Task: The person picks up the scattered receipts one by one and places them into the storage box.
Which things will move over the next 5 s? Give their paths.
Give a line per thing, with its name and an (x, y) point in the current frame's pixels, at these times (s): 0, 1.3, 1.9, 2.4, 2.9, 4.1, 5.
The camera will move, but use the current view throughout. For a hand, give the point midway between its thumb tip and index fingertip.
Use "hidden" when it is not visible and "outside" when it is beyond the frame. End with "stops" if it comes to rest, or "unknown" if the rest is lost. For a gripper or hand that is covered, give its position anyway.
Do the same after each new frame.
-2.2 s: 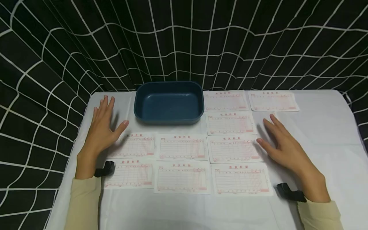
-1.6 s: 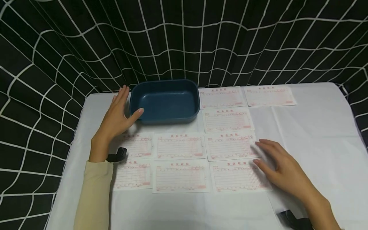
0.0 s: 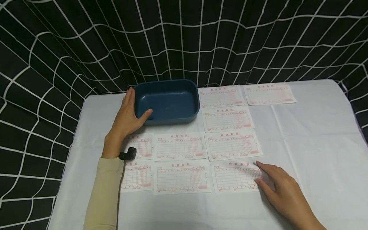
white receipt with red print: (239, 176) (239, 157) (220, 131) (202, 106) (184, 96) (162, 110) (162, 110)
right hand: (257, 166) (258, 150) (242, 127) (225, 108) (207, 95) (215, 103) (241, 132)

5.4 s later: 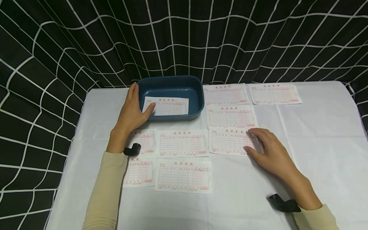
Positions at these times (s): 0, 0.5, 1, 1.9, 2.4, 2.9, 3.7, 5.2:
white receipt with red print: (234, 141) (235, 141) (234, 140) (234, 136) (234, 121) (209, 99) (183, 99) (172, 104)
right hand: (249, 138) (250, 137) (251, 137) (254, 132) (257, 116) (234, 98) (205, 91) (209, 127)

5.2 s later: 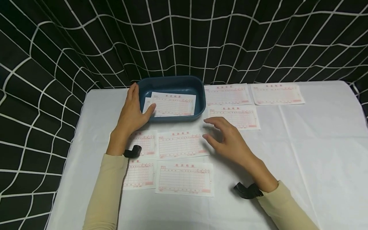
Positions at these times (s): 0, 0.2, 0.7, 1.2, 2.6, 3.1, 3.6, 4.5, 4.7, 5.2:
white receipt with red print: (183, 144) (183, 144) (183, 144) (182, 145) (182, 145) (182, 144) (182, 145) (189, 135) (188, 137) (193, 122)
right hand: (211, 128) (208, 133) (203, 138) (204, 137) (204, 135) (204, 138) (206, 140) (217, 138) (217, 135) (221, 122)

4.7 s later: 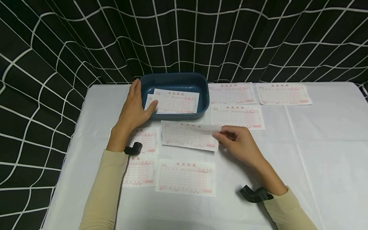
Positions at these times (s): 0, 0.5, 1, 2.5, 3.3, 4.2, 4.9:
white receipt with red print: (190, 136) (196, 121) (192, 99) (172, 101) stops
right hand: (220, 134) (225, 121) (223, 103) (216, 89) (215, 122) (212, 157) (207, 171)

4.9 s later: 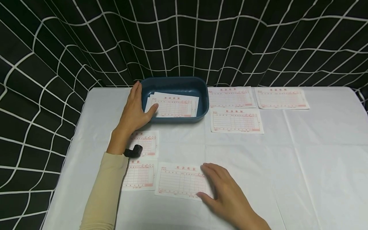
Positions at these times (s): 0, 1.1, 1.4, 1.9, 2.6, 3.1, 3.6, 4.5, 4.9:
white receipt with red print: (183, 181) (183, 183) (183, 182) (187, 178) (192, 185) (198, 155) (199, 118) (184, 101) (180, 101)
right hand: (206, 174) (206, 176) (206, 178) (211, 176) (218, 171) (227, 149) (227, 117) (209, 96) (203, 94)

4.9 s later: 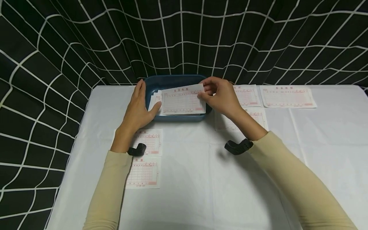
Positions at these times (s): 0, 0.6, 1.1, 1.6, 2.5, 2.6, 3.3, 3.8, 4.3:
right hand: (207, 93) (218, 90) (229, 96) (231, 103) (251, 109) (251, 110) (252, 115) (254, 117) (254, 118)

